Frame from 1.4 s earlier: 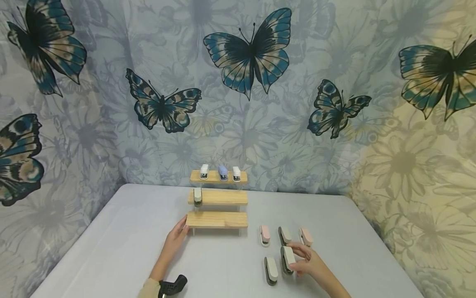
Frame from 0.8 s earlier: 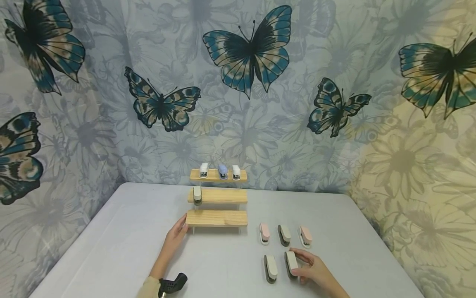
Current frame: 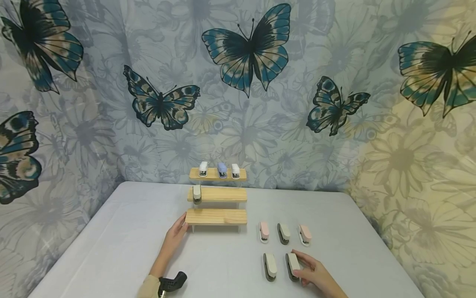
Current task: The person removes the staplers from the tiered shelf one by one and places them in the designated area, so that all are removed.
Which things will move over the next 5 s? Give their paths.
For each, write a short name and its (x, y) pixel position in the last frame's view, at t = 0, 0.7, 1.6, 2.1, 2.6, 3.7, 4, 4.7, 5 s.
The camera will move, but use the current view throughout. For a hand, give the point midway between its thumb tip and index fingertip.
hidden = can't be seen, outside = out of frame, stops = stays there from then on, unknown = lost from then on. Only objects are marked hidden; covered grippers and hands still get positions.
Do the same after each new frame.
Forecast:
right hand: (301, 261) (302, 261) (290, 220) (262, 206) (242, 200) (209, 196) (204, 193) stops

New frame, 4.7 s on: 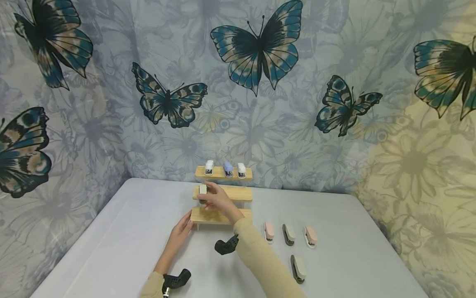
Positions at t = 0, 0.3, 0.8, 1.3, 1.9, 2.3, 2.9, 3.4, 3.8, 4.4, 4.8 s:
cream and gray stapler: (202, 192) (204, 193) (209, 197) (218, 210) (235, 224) (253, 229) (276, 240) (288, 246) (294, 250) (312, 258) (317, 265)
right hand: (207, 189) (208, 191) (213, 195) (222, 208) (242, 222) (260, 227) (283, 238) (295, 243) (301, 246) (318, 253) (322, 260)

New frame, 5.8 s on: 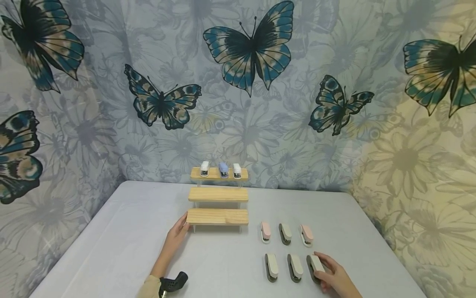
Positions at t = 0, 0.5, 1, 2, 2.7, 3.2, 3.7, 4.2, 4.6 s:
right hand: (320, 263) (326, 254) (330, 223) (286, 194) (254, 177) unknown

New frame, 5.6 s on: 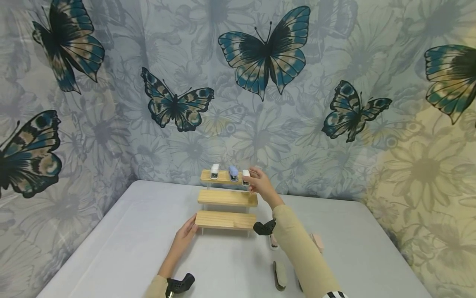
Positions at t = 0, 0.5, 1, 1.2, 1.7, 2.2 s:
white stapler: (246, 176) (244, 177) (248, 183) (250, 190) (260, 208) (264, 229)
right hand: (253, 172) (251, 174) (257, 182) (256, 187) (267, 205) (271, 225)

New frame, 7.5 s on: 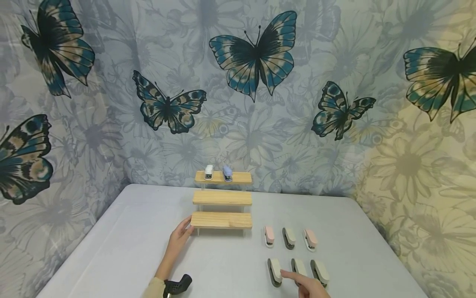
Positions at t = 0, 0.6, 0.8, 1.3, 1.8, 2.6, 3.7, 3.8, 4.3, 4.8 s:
blue stapler: (227, 172) (227, 172) (227, 172) (227, 172) (227, 172) (227, 172) (230, 178) (231, 178) (235, 186) (245, 195)
right hand: (290, 284) (292, 222) (287, 208) (270, 188) (247, 172) (234, 170) (235, 177) (236, 177) (242, 184) (251, 195)

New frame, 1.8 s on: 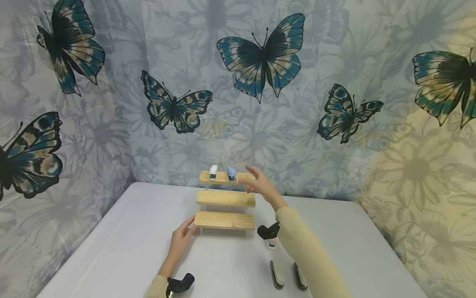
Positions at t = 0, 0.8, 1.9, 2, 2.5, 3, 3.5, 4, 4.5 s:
blue stapler: (231, 173) (231, 173) (235, 179) (235, 179) (239, 187) (249, 196) (275, 217) (301, 248) (311, 284)
right hand: (251, 174) (239, 170) (239, 178) (240, 178) (246, 185) (255, 196) (282, 216) (309, 247) (321, 280)

